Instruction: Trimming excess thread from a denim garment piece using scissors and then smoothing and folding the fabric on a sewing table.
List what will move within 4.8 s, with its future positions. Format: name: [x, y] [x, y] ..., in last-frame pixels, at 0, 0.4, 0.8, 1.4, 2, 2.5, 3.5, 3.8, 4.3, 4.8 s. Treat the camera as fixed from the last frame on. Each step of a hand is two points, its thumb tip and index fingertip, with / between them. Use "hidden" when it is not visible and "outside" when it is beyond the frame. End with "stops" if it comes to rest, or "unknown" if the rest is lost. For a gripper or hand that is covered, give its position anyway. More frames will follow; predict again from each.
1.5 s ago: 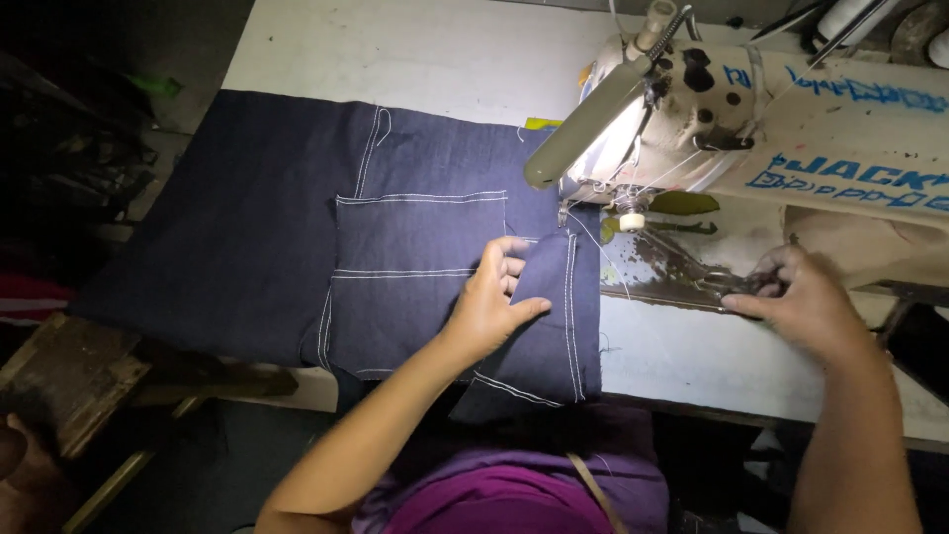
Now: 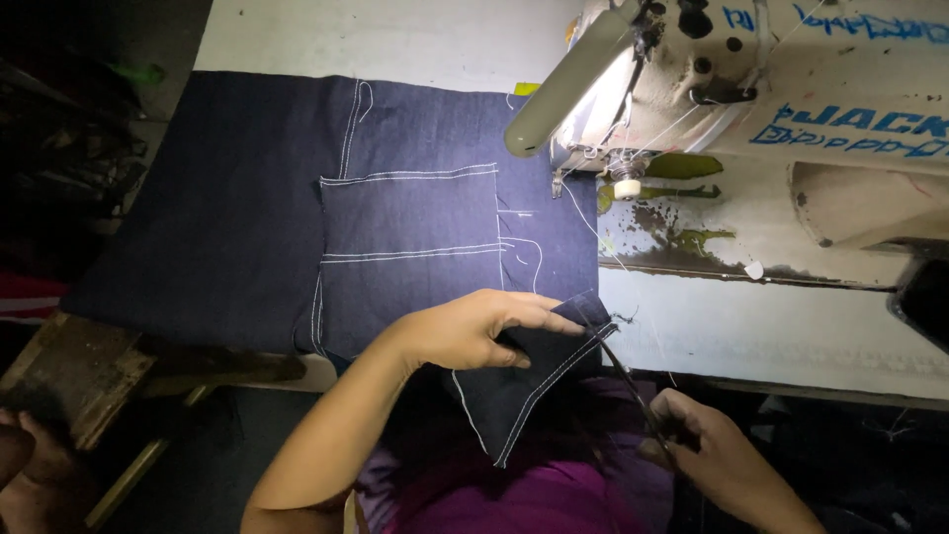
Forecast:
metal scissors: [641, 400] [641, 398] [679, 375] [659, 377] [621, 386] [576, 411] [559, 385] [561, 386] [561, 383] [560, 375]
small curved denim piece: [526, 371] [526, 380] [538, 372] [500, 288] [445, 234] [438, 262] [489, 238] [487, 236] [498, 251] [514, 274]
left hand: [525, 367]/[579, 329] [531, 379]/[591, 351] [546, 358]/[590, 308] [491, 262]/[483, 213] [434, 232]/[371, 160] [401, 318]/[409, 301] [524, 322]/[513, 237] [521, 323]/[513, 241] [528, 322]/[524, 259] [531, 344]/[482, 239]
right hand: [640, 446]/[657, 443] [634, 439]/[658, 437] [670, 427]/[687, 434] [662, 439]/[673, 445] [637, 438]/[646, 442] [583, 460]/[597, 463] [564, 422]/[566, 442] [557, 439]/[567, 444] [550, 429]/[563, 440] [549, 420]/[554, 427]

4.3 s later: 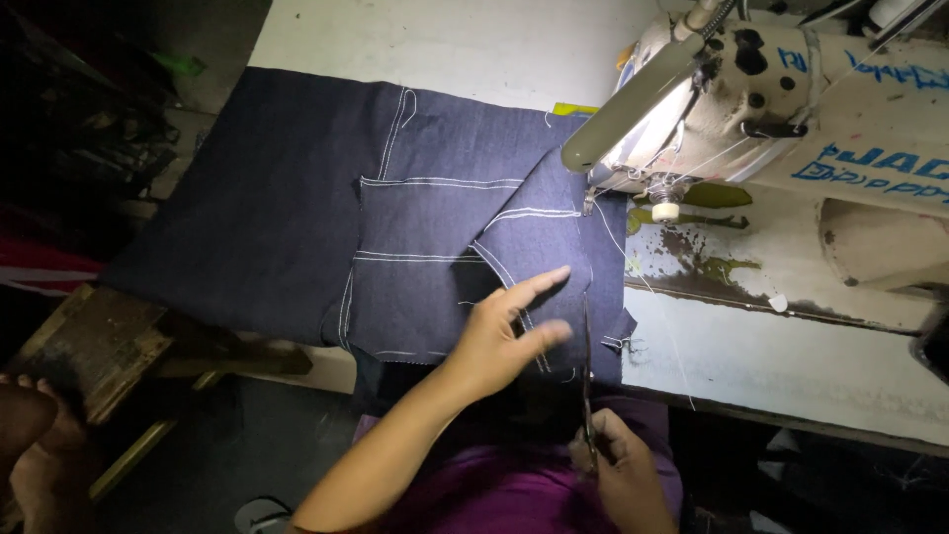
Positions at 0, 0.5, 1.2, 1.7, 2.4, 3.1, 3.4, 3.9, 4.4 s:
metal scissors: [587, 395] [588, 386] [585, 389] [582, 392] [586, 392] [593, 388] [594, 395] [601, 389] [629, 376]
small curved denim piece: [541, 260] [555, 282] [551, 297] [536, 293] [543, 303] [541, 316] [547, 325] [553, 344] [548, 353]
left hand: [566, 330]/[565, 269] [566, 352]/[527, 246] [530, 303]/[538, 270] [512, 334]/[506, 238] [516, 323]/[509, 251] [514, 350]/[508, 253] [514, 359]/[511, 262] [517, 381]/[522, 286] [509, 382]/[520, 285]
right hand: [570, 440]/[583, 452] [571, 431]/[576, 438] [566, 435]/[575, 445] [568, 430]/[577, 446] [565, 435]/[575, 445] [564, 442]/[576, 443] [571, 433]/[583, 451] [580, 428]/[588, 448] [598, 427]/[612, 440]

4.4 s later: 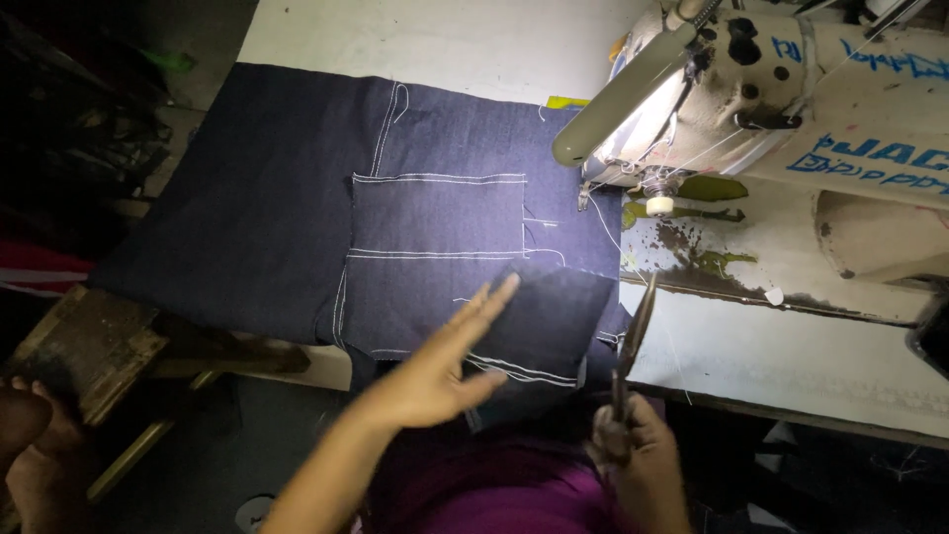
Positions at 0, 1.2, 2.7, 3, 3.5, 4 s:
metal scissors: [624, 371] [630, 404] [669, 458] [670, 457] [672, 454] [671, 448]
small curved denim piece: [541, 349] [513, 308] [567, 341] [567, 344] [571, 355] [570, 358]
left hand: [503, 378]/[513, 281] [522, 273]/[583, 256] [599, 375]/[610, 375] [599, 381]/[613, 382] [600, 398]/[616, 397] [631, 334]/[629, 315]
right hand: [594, 422]/[608, 435] [634, 447]/[632, 459] [673, 475]/[646, 465] [660, 506]/[653, 505] [661, 490]/[643, 482] [675, 487]/[655, 497]

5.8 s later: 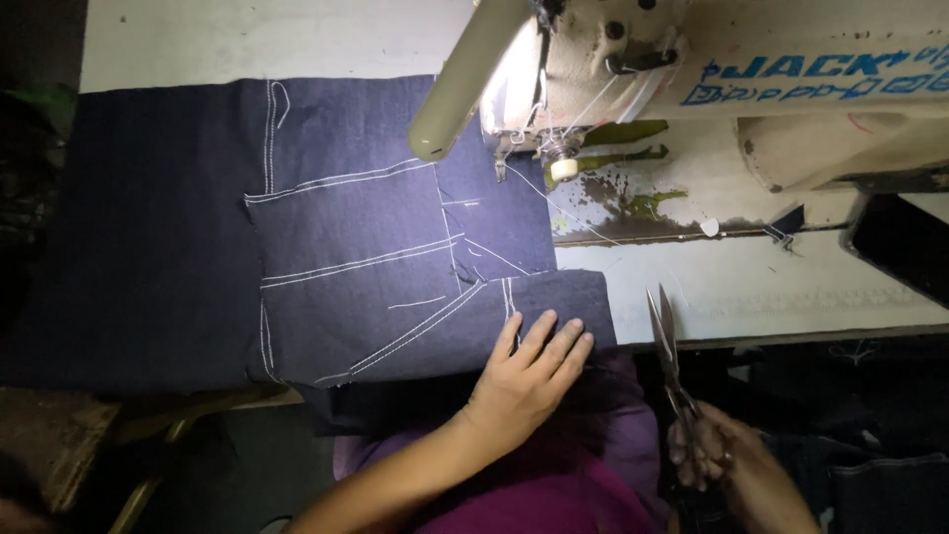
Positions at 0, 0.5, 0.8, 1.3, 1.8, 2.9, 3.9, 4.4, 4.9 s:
metal scissors: [676, 386] [659, 426] [638, 435] [641, 420] [638, 420] [635, 404] [629, 381] [676, 335] [656, 256]
small curved denim piece: [507, 335] [507, 333] [505, 336] [510, 335] [509, 335] [509, 351] [506, 352] [514, 346] [481, 368]
left hand: [566, 366]/[590, 339] [572, 360]/[591, 338] [587, 379]/[592, 337] [583, 353]/[602, 347] [584, 359]/[600, 352] [591, 395]/[606, 383] [542, 373]/[590, 356] [489, 347]/[494, 319] [376, 387]/[388, 380]
right hand: [689, 418]/[672, 436] [686, 472]/[649, 469] [644, 472]/[621, 440] [667, 490]/[626, 463] [648, 487]/[647, 500] [625, 447]/[610, 442] [627, 419]/[621, 433] [662, 382]/[676, 391] [543, 363]/[538, 319]

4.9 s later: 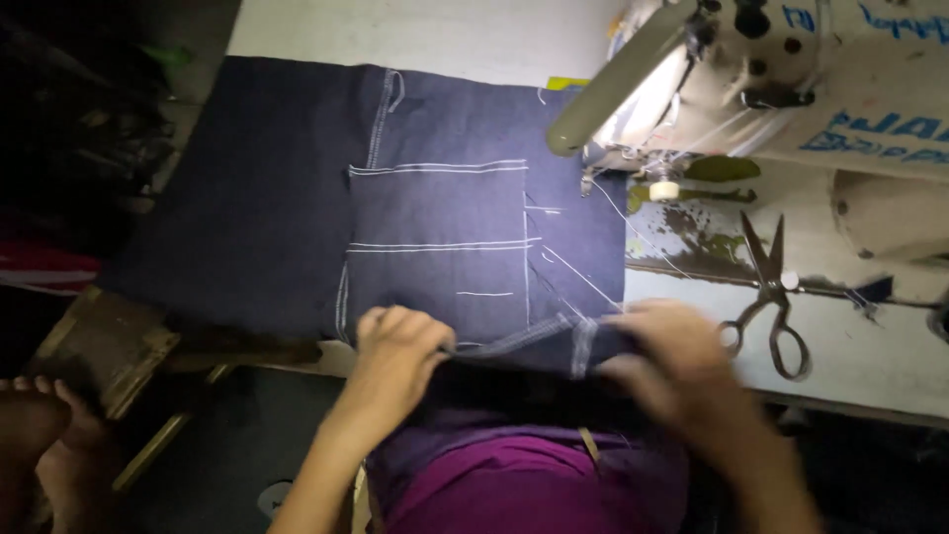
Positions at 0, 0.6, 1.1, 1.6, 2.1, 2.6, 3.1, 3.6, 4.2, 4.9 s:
small curved denim piece: [541, 363] [780, 300] [795, 295] stops
denim pocket with white stitching: [437, 252] [441, 258] [449, 276] [463, 291] [466, 289] [472, 296] [475, 295] [475, 295] [467, 300] [469, 285]
left hand: [439, 360]/[452, 356] [431, 213]/[451, 211] [504, 187]/[502, 185] [540, 224]/[531, 211] [548, 217]/[544, 204] [548, 209]/[541, 200] [549, 210]/[552, 187] [551, 208]/[551, 178] [553, 223]/[549, 191] [547, 207]/[553, 176]
right hand: [607, 369]/[611, 326] [814, 248]/[846, 234] [514, 306]/[504, 286] [526, 354]/[518, 320] [585, 279]/[568, 271] [516, 367]/[496, 364] [567, 221]/[577, 204] [554, 218]/[583, 195] [538, 321]/[542, 308] [547, 301]/[547, 287]

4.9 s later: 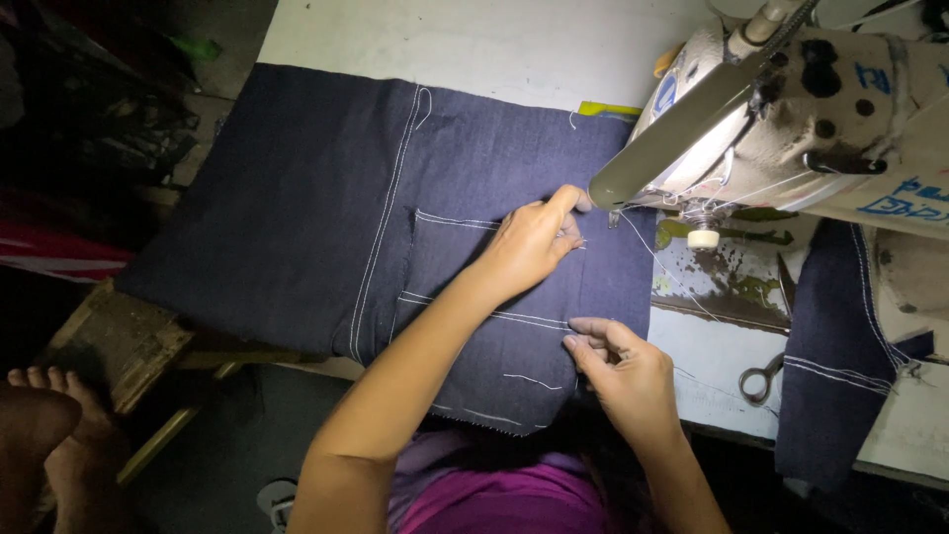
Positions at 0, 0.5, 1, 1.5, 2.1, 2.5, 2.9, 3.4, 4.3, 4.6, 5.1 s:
denim pocket with white stitching: [489, 317] [492, 318] [493, 317] [499, 306] [515, 295] [509, 284] [508, 285] [518, 286] [518, 282] [515, 286] [511, 293]
left hand: [575, 242]/[584, 212] [579, 241]/[579, 213] [584, 304]/[589, 258] [585, 310]/[594, 256] [516, 238]/[514, 206] [356, 200]/[339, 165] [578, 270]/[585, 220] [461, 213]/[458, 213] [451, 204]/[465, 200] [581, 288]/[598, 245] [576, 300]/[593, 257]
right hand: [570, 342]/[571, 326] [573, 342]/[573, 326] [619, 303]/[623, 309] [650, 217]/[661, 212] [629, 245]/[633, 245] [533, 386]/[504, 376] [531, 382]/[504, 374] [536, 384]/[510, 380] [534, 378]/[505, 377] [523, 430]/[513, 411] [589, 316]/[616, 285]

